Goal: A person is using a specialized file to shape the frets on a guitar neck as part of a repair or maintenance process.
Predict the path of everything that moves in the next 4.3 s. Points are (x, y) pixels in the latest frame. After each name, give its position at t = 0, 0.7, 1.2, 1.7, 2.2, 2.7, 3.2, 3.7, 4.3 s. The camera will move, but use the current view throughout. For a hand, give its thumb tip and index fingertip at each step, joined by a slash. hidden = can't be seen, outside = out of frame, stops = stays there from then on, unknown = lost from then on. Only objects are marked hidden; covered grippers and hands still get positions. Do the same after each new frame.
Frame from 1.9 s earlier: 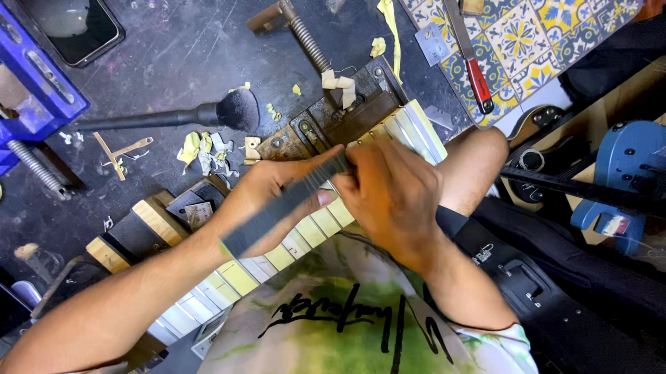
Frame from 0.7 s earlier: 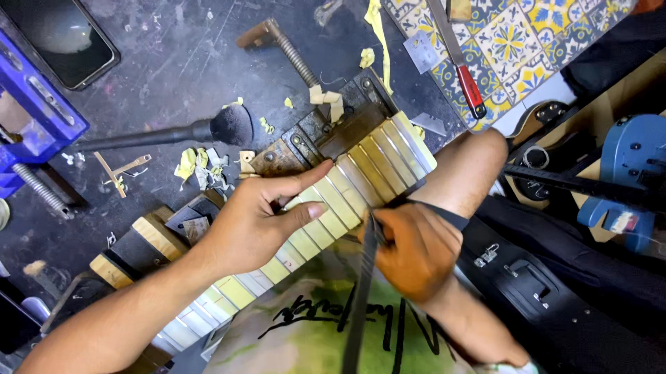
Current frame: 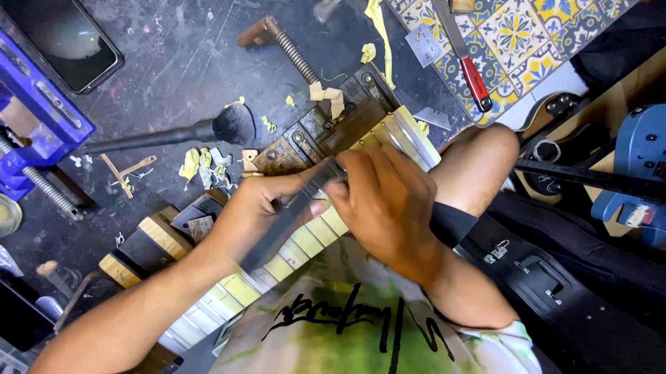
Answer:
long dark gray abrasive fret-filing strip: (293, 212) (397, 287) (431, 275) (410, 246) (381, 225) (422, 246) (430, 261) (422, 256) (404, 245)
left hand: (326, 205)/(336, 185) (324, 207)/(333, 161) stops
right hand: (357, 176)/(349, 169) (382, 230)/(393, 231) (386, 208)/(393, 210) (369, 195)/(379, 196) (359, 188)/(361, 179) (374, 200)/(380, 204) (379, 212)/(386, 211) (379, 211)/(384, 211) (366, 193)/(372, 199)

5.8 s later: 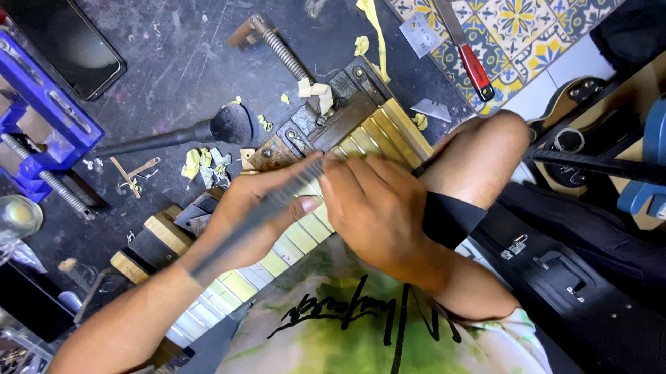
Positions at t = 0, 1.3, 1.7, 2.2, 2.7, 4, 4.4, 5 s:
long dark gray abrasive fret-filing strip: (260, 213) (533, 291) (490, 269) (486, 289) (479, 270) (470, 292) (454, 274) (446, 273)
left hand: (315, 204)/(321, 158) (366, 275)/(371, 249) (389, 283)/(394, 266) (382, 286)/(390, 262) (367, 284)/(376, 256) (373, 276)/(368, 268) (366, 294)/(367, 277) (343, 274)/(363, 269)
right hand: (325, 164)/(329, 168) (433, 268)/(434, 262) (394, 274)/(422, 249) (394, 265)/(403, 257) (390, 253)/(393, 243) (406, 285)/(404, 264) (392, 285)/(424, 247) (373, 277)/(375, 257)

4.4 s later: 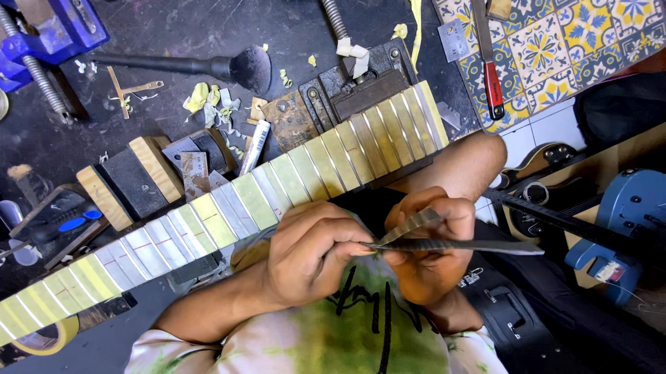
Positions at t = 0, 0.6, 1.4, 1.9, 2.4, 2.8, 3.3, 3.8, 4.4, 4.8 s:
long dark gray abrasive fret-filing strip: (453, 245) (446, 243) (457, 258) (438, 253) (477, 259) (436, 231) (368, 182) (371, 227) (358, 216) (356, 178)
left hand: (365, 246)/(366, 234) (347, 221)/(363, 226) (369, 246)/(367, 237) (354, 258)/(356, 259) (317, 220)/(309, 220) (318, 183)/(308, 143) (291, 177)/(308, 143) (291, 185)/(306, 143) (290, 177)/(307, 145) (288, 173)/(306, 145)
right hand: (386, 249)/(425, 220) (369, 238)/(375, 220) (386, 254)/(382, 247) (379, 269)/(367, 252) (387, 216)/(385, 225) (369, 179)/(373, 182) (335, 126)/(347, 127) (343, 162)/(358, 156) (338, 148)/(350, 147) (331, 127)/(342, 127)

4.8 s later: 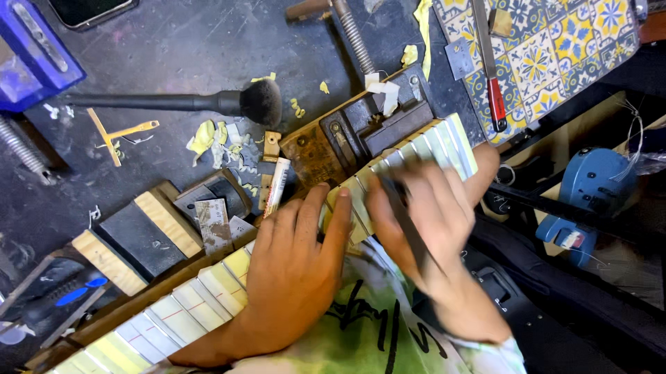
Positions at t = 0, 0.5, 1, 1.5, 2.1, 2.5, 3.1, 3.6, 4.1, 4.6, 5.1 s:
long dark gray abrasive fret-filing strip: (408, 229) (406, 210) (430, 260) (426, 283) (376, 226) (441, 218) (438, 279) (436, 290) (459, 303) (428, 291) (428, 285)
right hand: (374, 177)/(385, 177) (371, 161)/(389, 188) (392, 193)/(396, 202) (399, 211)/(405, 225) (395, 184)/(391, 184) (383, 173)/(396, 184) (395, 210)/(400, 216) (401, 222)/(404, 234) (416, 238)/(425, 238) (399, 222)/(411, 220) (399, 216)/(406, 219)

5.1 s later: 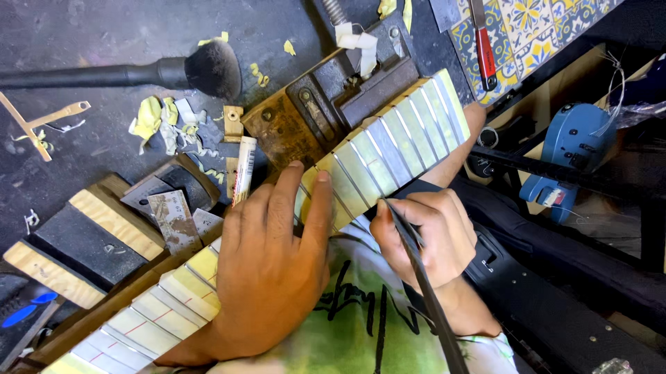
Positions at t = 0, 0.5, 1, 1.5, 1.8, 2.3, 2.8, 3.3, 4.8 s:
long dark gray abrasive fret-filing strip: (420, 274) (394, 251) (420, 266) (417, 267) (385, 268) (409, 271) (384, 232) (307, 199) (443, 283)
left hand: (314, 215)/(322, 177) (317, 221)/(325, 179) (318, 221)/(324, 180) (340, 223)/(327, 181) (341, 225)/(323, 181) (348, 223)/(326, 185) (344, 228)/(327, 185) (337, 230)/(327, 175) (349, 231)/(331, 188)
right hand: (384, 200)/(392, 203) (362, 163)/(374, 171) (383, 198)/(391, 200) (380, 195)/(392, 196) (363, 184)/(375, 188) (380, 198)/(389, 204) (366, 171)/(376, 169) (372, 155)/(384, 170) (415, 221)/(422, 227)

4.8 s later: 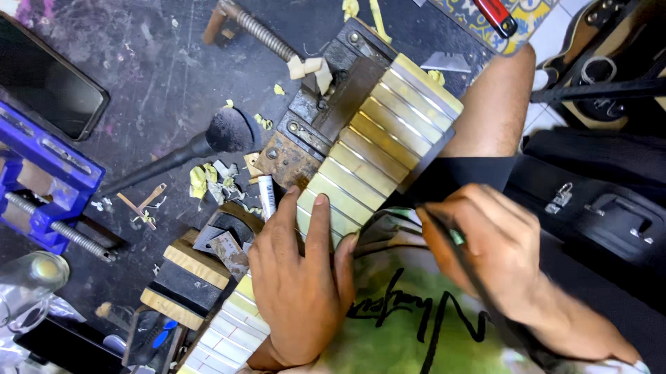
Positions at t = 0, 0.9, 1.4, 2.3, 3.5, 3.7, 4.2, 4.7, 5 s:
long dark gray abrasive fret-filing strip: (470, 272) (408, 268) (405, 231) (416, 269) (353, 260) (270, 218) (383, 244) (500, 237) (498, 241)
right hand: (424, 209)/(431, 215) (371, 194)/(382, 188) (351, 175)/(365, 171) (379, 204)/(387, 195) (373, 198)/(369, 188) (334, 154)/(329, 167) (347, 183)/(352, 174) (394, 192)/(398, 192) (392, 194)/(398, 193)

